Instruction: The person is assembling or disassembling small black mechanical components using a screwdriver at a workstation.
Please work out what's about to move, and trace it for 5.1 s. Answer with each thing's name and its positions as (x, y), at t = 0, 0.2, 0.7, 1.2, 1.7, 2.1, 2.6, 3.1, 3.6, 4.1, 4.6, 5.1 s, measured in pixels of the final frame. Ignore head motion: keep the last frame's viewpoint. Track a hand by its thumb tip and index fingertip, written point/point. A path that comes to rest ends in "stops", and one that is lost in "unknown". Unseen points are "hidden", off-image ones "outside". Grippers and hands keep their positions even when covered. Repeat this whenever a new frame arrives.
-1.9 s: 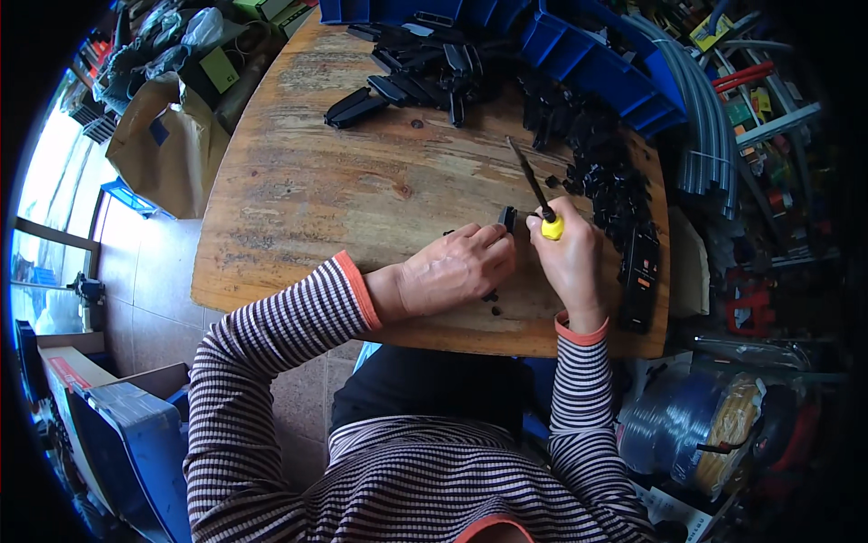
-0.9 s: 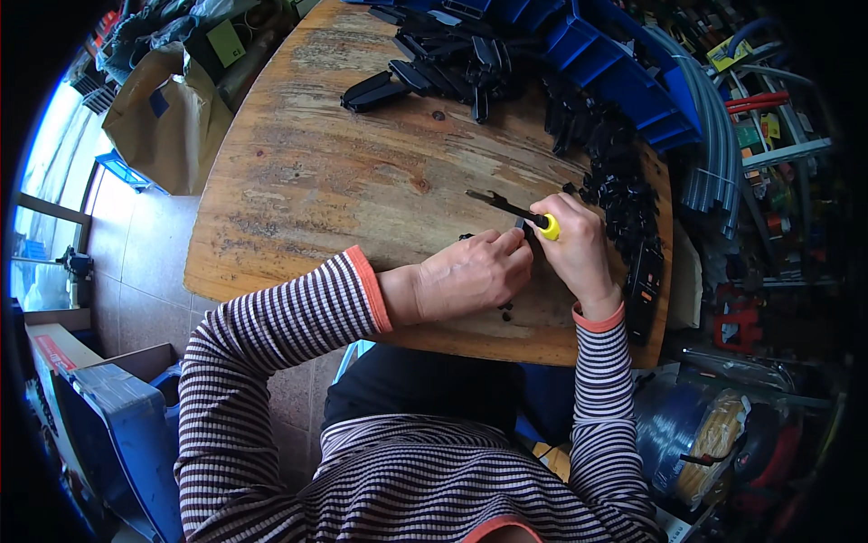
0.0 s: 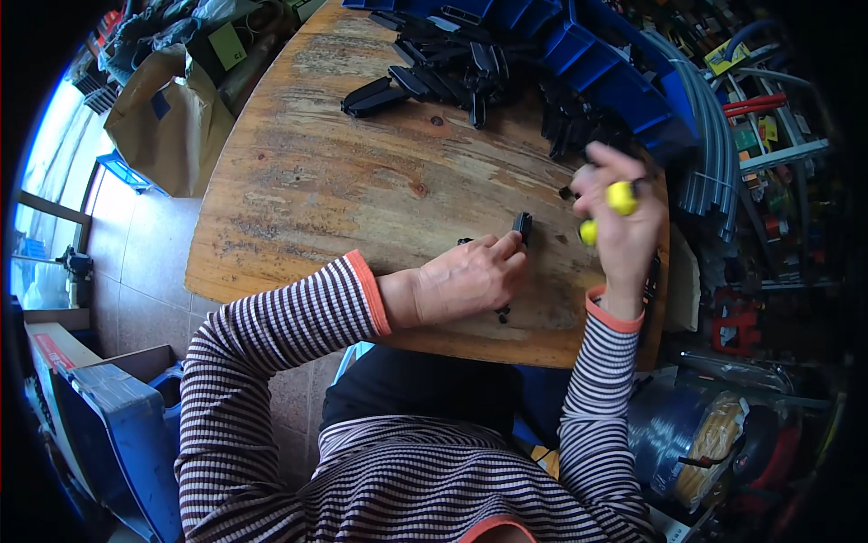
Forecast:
yellow-handled screwdriver: (623, 197) (580, 182) (598, 200) (611, 213) (614, 218) (574, 228) (572, 223) (655, 199) (641, 198) (644, 191) (641, 215) (626, 203)
black oblong plastic part: (365, 92) (365, 92) (365, 92) (416, 83) (531, 241) (523, 230) (533, 226) (531, 233) (567, 197) hidden hidden hidden
black oblong plastic part: (378, 102) (378, 102) (378, 102) (378, 102) (378, 102) (378, 102) (378, 102) (378, 102) (378, 102) (428, 136) (479, 175) (542, 258)
left hand: (492, 286)/(509, 270) (498, 282)/(520, 266) (444, 152)/(463, 130) (451, 127)/(465, 112) (523, 291)/(549, 279) (516, 288)/(541, 273) (519, 282)/(539, 270) (514, 289)/(532, 279) (606, 203)/(625, 190) outside (501, 175)/(524, 168) (555, 254)/(583, 254)
right hand: (562, 186)/(565, 182) (571, 160)/(569, 161) (589, 204)/(593, 189) (600, 220)/(609, 208) (595, 214)/(602, 208) (553, 220)/(563, 211) (558, 217)/(565, 211) (588, 180)/(594, 174) (634, 196)/(641, 188) (642, 198)/(647, 186) (632, 220)/(635, 212) (617, 208)/(623, 194)

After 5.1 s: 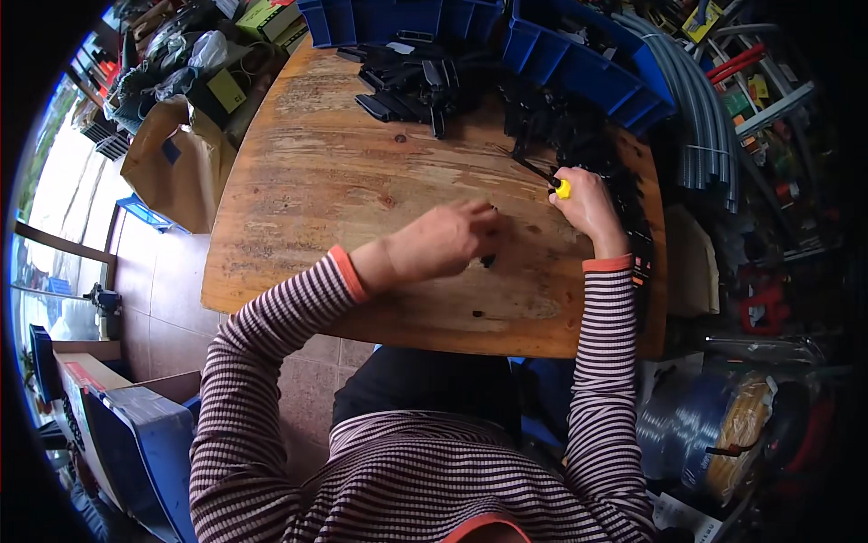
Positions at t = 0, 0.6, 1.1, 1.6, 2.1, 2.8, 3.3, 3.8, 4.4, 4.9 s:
yellow-handled screwdriver: (560, 187) (470, 225) (573, 159) (559, 207) (530, 198) (532, 204) (486, 196) (528, 149) (559, 176) (556, 189)
black oblong plastic part: (487, 252) (481, 224) (485, 221) hidden hidden hidden hidden hidden hidden hidden
black oblong plastic part: (438, 119) (438, 119) (438, 119) (437, 120) (475, 227) (497, 227) (482, 211) (488, 212) hidden hidden
black oblong plastic part: hidden hidden hidden hidden hidden hidden hidden hidden (403, 117) (431, 194)
left hand: (472, 242)/(502, 240) (440, 273)/(460, 258) (460, 254)/(490, 245) (436, 133)/(437, 110) (457, 258)/(471, 224) (451, 242)/(470, 225) (447, 249)/(465, 230) (447, 251)/(464, 233) (395, 124)/(403, 111) (414, 179)/(429, 165)
right hand: (552, 193)/(556, 179) (470, 212)/(471, 208) (524, 143)/(530, 148) (551, 209)/(562, 198) (507, 198)/(519, 192) (508, 193)/(516, 190) (476, 194)/(483, 187) (475, 139)/(481, 140) (547, 178)/(554, 167) (541, 197)/(547, 185)

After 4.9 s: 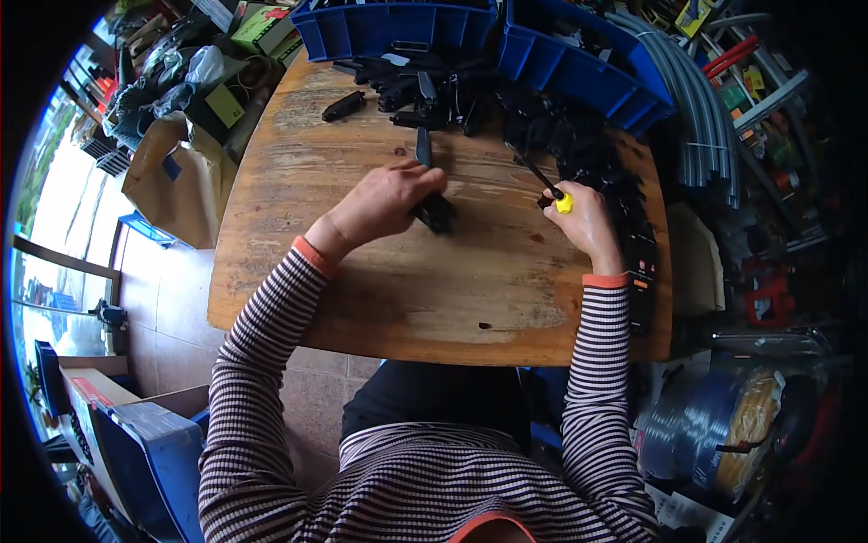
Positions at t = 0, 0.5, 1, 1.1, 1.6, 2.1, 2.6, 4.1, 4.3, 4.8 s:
yellow-handled screwdriver: (562, 200) (566, 201) (516, 207) (514, 202) (479, 218) (464, 228) (551, 168) (522, 162) (515, 160) (494, 166)
black oblong plastic part: (434, 212) (468, 223) (466, 224) (460, 222) (455, 226) (449, 224) (448, 214) hidden hidden hidden
black oblong plastic part: (423, 147) (423, 147) (423, 147) (423, 147) (423, 147) (423, 147) (423, 147) (504, 179) stops
left hand: (416, 197)/(431, 182) (454, 226)/(473, 214) (452, 273)/(464, 260) (450, 273)/(463, 257) (442, 275)/(453, 261) (435, 277)/(445, 263) (441, 260)/(455, 245) (481, 226)/(488, 212) (476, 224)/(482, 211) (472, 224)/(477, 209)
right hand: (547, 209)/(552, 195) (548, 210)/(553, 194) (509, 212)/(519, 202) (506, 211)/(518, 201) (466, 217)/(470, 208) (455, 220)/(458, 210) (503, 165)/(510, 162) (510, 160)/(519, 154) (501, 160)/(511, 152) (493, 163)/(497, 158)

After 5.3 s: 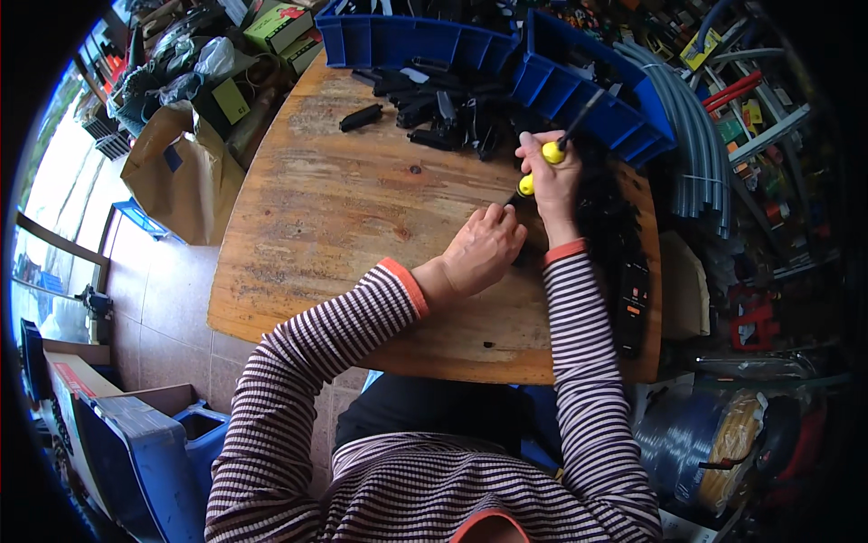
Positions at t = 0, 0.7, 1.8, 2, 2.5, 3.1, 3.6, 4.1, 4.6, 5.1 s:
yellow-handled screwdriver: (555, 151) (687, 235) (665, 252) (613, 257) (590, 251) (584, 244) (525, 266) (512, 270) (549, 231) (574, 248)
black oblong plastic part: (514, 202) (651, 36) hidden hidden hidden hidden hidden hidden hidden hidden
black oblong plastic part: hidden hidden hidden hidden (531, 277) (511, 270) (505, 268) (498, 273) (517, 271) hidden
left hand: (498, 251)/(506, 234) (651, 48)/(635, 39) (499, 278)/(521, 272) (519, 296)/(541, 285) (501, 308)/(531, 300) (487, 310)/(517, 293) (479, 312)/(506, 294) (480, 310)/(497, 296) (494, 316)/(517, 303) (527, 261)/(530, 230)
right hand: (526, 138)/(530, 144) (672, 210)/(676, 214) (666, 234)/(670, 235) (604, 261)/(612, 255) (578, 258)/(586, 244) (564, 246)/(569, 242) (510, 264)/(516, 255) (507, 264)/(511, 256) (520, 224)/(525, 220) (569, 250)/(574, 244)

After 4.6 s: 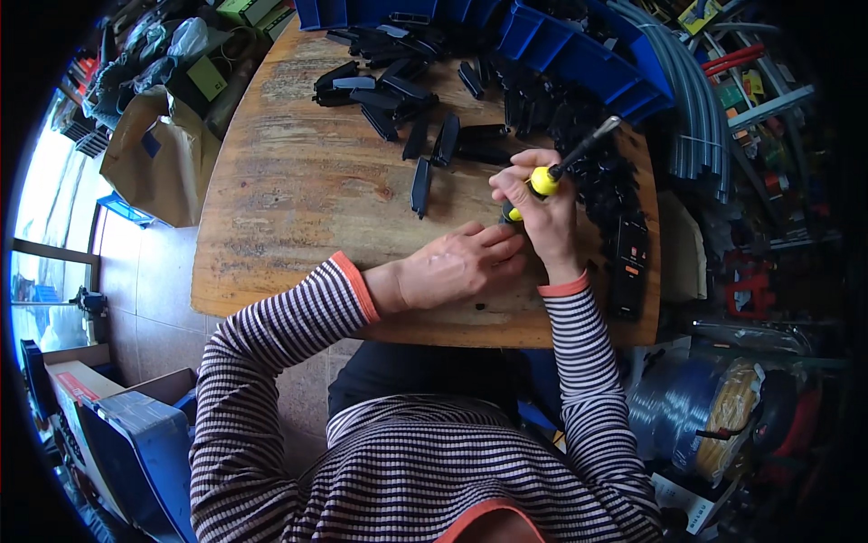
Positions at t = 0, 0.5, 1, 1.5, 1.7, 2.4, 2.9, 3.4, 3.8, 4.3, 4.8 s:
yellow-handled screwdriver: (547, 179) (574, 200) (607, 207) (544, 219) (524, 225) (553, 173) (576, 190) (571, 191) (546, 218) (499, 234) (597, 191)
black oblong plastic part: (511, 175) (512, 174) (500, 230) (499, 224) (497, 231) (497, 225) hidden hidden hidden hidden hidden
black oblong plastic part: (420, 186) (420, 186) (420, 186) (420, 186) (420, 186) (420, 186) (414, 188) (455, 210) (485, 228) (485, 235) (496, 236)
left hand: (486, 277)/(512, 262) (522, 214)/(524, 179) (510, 223)/(517, 215) (492, 284)/(509, 268) (484, 285)/(499, 267) (488, 290)/(508, 272) (406, 192)/(428, 174) (478, 251)/(502, 246) (468, 280)/(493, 266) (471, 285)/(484, 273) (473, 299)/(485, 286)
right hand: (511, 171)/(517, 166) (568, 202)/(574, 195) (578, 206)/(589, 202) (527, 213)/(534, 205) (511, 222)/(515, 213) (517, 166)/(523, 170) (563, 198)/(576, 191) (558, 194)/(566, 190) (534, 216)/(540, 207) (493, 234)/(495, 223) (514, 189)/(523, 186)

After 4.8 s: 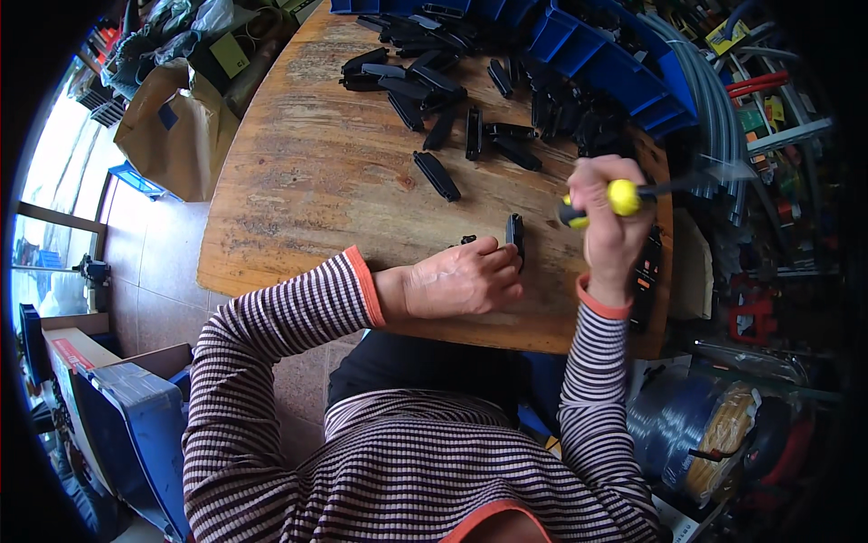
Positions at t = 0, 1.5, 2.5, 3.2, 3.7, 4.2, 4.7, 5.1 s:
yellow-handled screwdriver: (625, 197) (583, 235) (506, 232) (704, 200) (707, 223) (713, 229) (626, 197) (604, 213)
black oblong plastic part: (437, 175) (514, 226) (500, 225) (544, 218) (730, 28) hidden hidden hidden
black oblong plastic part: (517, 153) (517, 153) (517, 153) (517, 153) (517, 153) (528, 146) (519, 186) (510, 224)
left hand: (493, 292)/(506, 281) (482, 253)/(505, 229) (474, 283)/(495, 269) (512, 270)/(544, 261) (733, 45)/(724, 23) (581, 144)/(592, 133) (554, 248)/(592, 234) (506, 269)/(526, 254)
right hand: (546, 187)/(555, 185) (563, 229)/(574, 223) (515, 227)/(512, 216) (670, 166)/(666, 172) (692, 199)/(689, 207) (703, 206)/(704, 203) (619, 198)/(629, 190) (591, 213)/(600, 205)

